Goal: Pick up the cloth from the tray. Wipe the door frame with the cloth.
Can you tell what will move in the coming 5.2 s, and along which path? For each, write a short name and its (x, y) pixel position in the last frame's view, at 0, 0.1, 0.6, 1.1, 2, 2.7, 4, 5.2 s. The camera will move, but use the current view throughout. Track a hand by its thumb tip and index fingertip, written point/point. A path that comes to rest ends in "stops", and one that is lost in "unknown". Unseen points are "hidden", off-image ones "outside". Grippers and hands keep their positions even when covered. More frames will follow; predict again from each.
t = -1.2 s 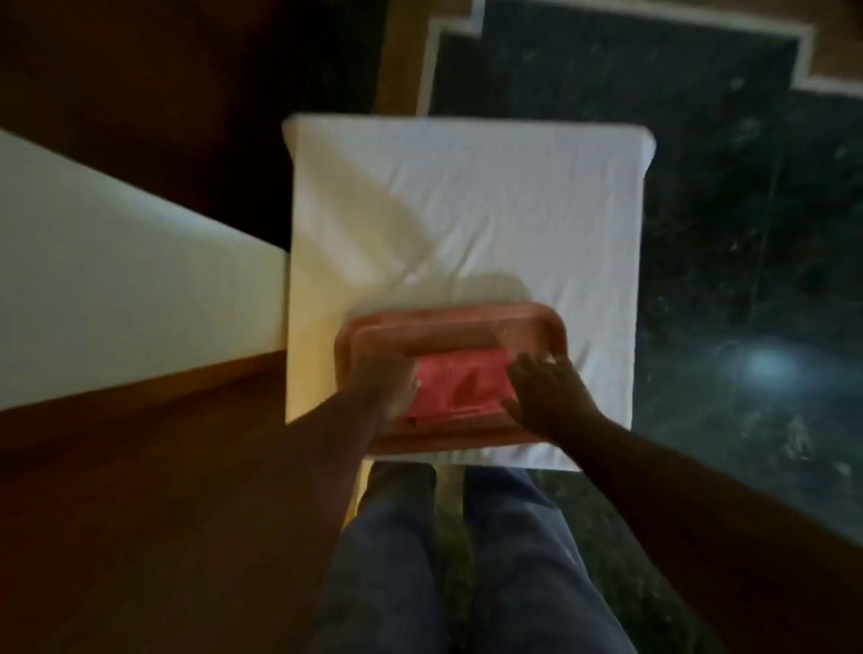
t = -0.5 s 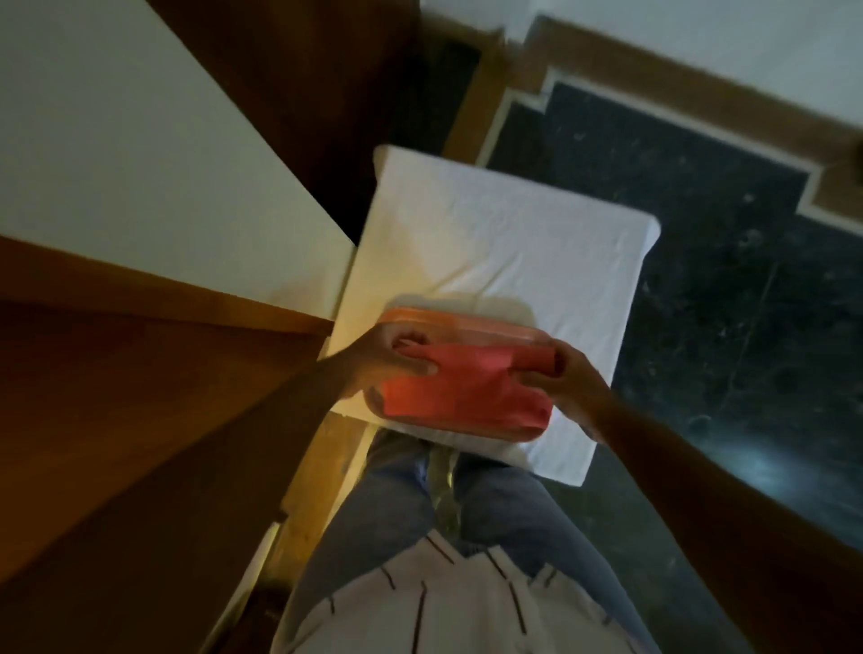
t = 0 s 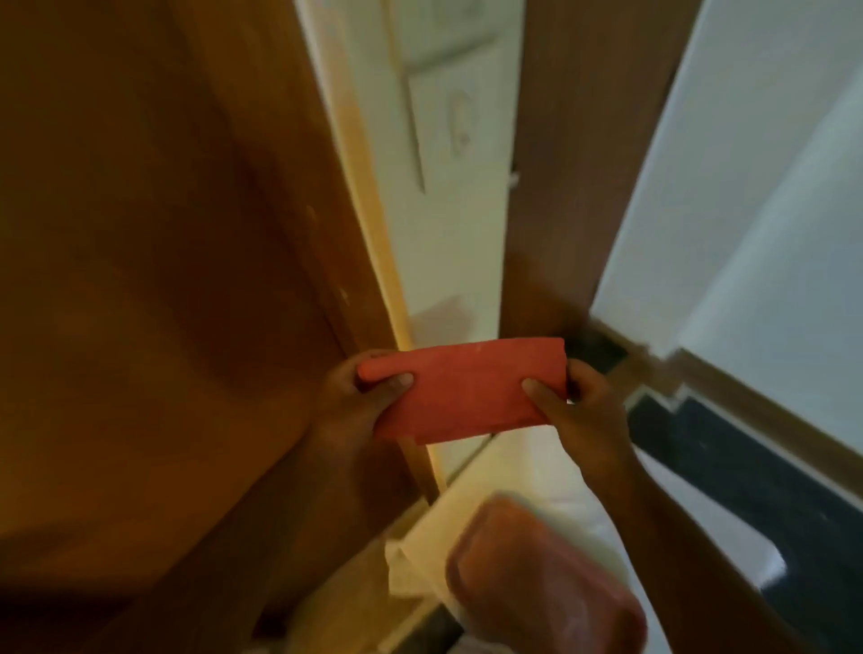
red folded cloth: (465, 390) (423, 355) (276, 215) (302, 175) hidden hidden hidden hidden
left hand: (411, 380)/(404, 359) (354, 346)/(347, 327) (146, 252)/(86, 185) (150, 239)/(74, 166) unknown
right hand: (524, 381)/(535, 372) (483, 327)/(492, 328) (241, 196)/(320, 144) (293, 203)/(299, 145) unknown

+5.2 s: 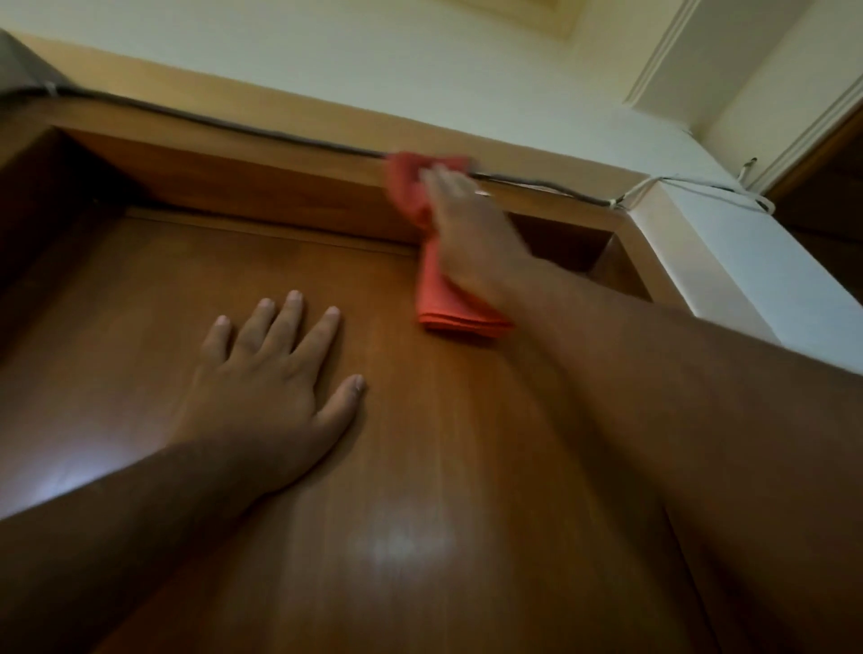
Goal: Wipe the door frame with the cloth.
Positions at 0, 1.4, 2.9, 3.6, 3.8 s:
red folded cloth: (448, 247) (590, 264) hidden hidden hidden
left hand: (359, 374)/(334, 299) (202, 369)/(141, 296) outside unknown
right hand: (454, 223)/(429, 174) (549, 257)/(560, 218) unknown

